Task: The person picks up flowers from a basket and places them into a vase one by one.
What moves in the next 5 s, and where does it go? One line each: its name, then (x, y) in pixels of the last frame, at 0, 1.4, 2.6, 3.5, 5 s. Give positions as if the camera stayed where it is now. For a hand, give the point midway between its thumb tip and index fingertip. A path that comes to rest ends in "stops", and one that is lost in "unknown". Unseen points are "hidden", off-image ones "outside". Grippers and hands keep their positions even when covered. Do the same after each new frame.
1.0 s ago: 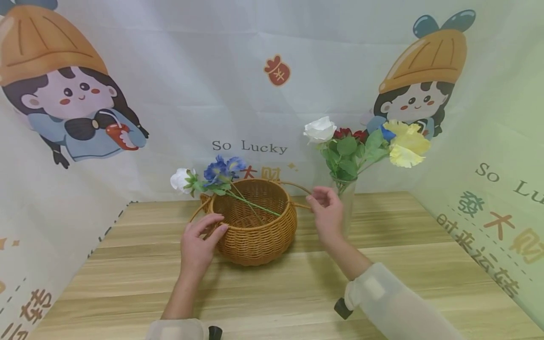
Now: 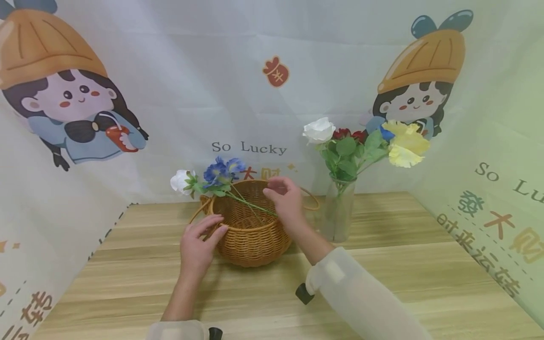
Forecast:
white rose with leafy stem: (181, 181) (173, 172) (208, 109) (238, 97) (289, 65)
right hand: (260, 185) (240, 197) (250, 185) (248, 184) (276, 171)

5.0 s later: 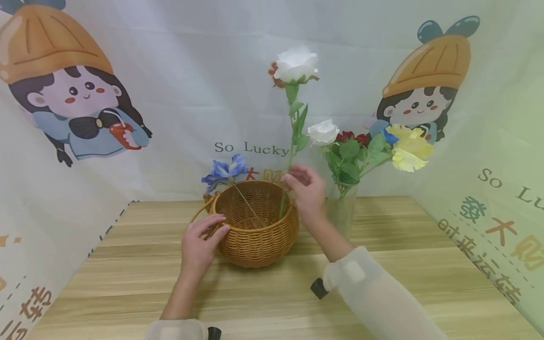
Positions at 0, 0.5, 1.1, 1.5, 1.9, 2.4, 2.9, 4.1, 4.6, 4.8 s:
white rose with leafy stem: (296, 66) (344, 53) (424, 33) (434, 23) (402, 42) (356, 63) (343, 77) (321, 88) (320, 92) (321, 93)
right hand: (280, 172) (303, 162) (342, 146) (351, 140) (345, 147) (336, 159) (334, 165) (330, 167) stops

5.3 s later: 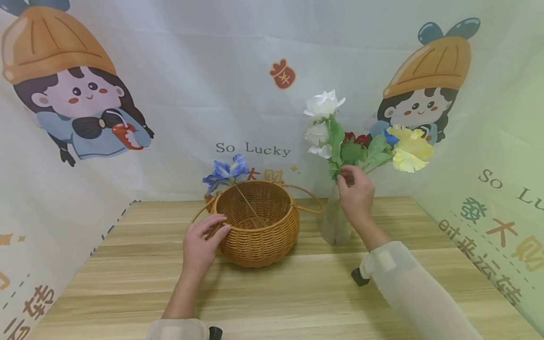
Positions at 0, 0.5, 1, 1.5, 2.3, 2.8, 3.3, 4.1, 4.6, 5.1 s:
right hand: (329, 172) (330, 173) (330, 181) (316, 188) (282, 182) (260, 174) (256, 182) (247, 191) (243, 196) (242, 199)

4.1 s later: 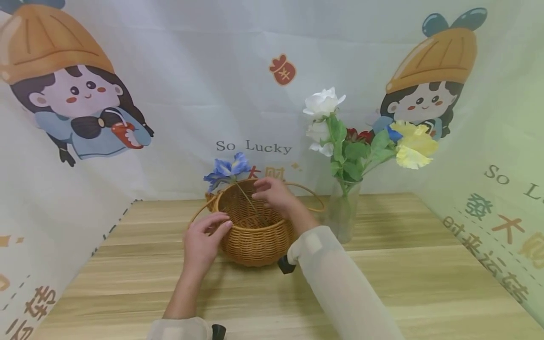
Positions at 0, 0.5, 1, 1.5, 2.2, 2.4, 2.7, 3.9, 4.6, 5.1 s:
blue iris with thin stem: (228, 169) (228, 169) (221, 175) (220, 175) (215, 175) (214, 173) (216, 164) (254, 123) (292, 96) (332, 83)
right hand: (248, 190) (243, 195) (243, 198) (243, 203) (242, 207) (242, 205) (241, 200) (253, 179) (278, 162) (306, 155)

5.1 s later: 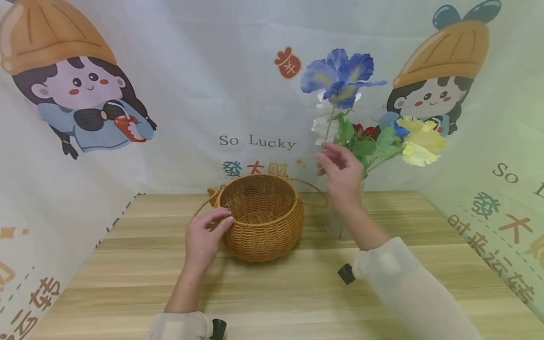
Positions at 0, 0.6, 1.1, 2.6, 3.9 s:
blue iris with thin stem: (339, 77) (407, 55) (452, 64) (415, 119) (385, 148)
right hand: (310, 151) (352, 136) (377, 131) (362, 164) (354, 191)

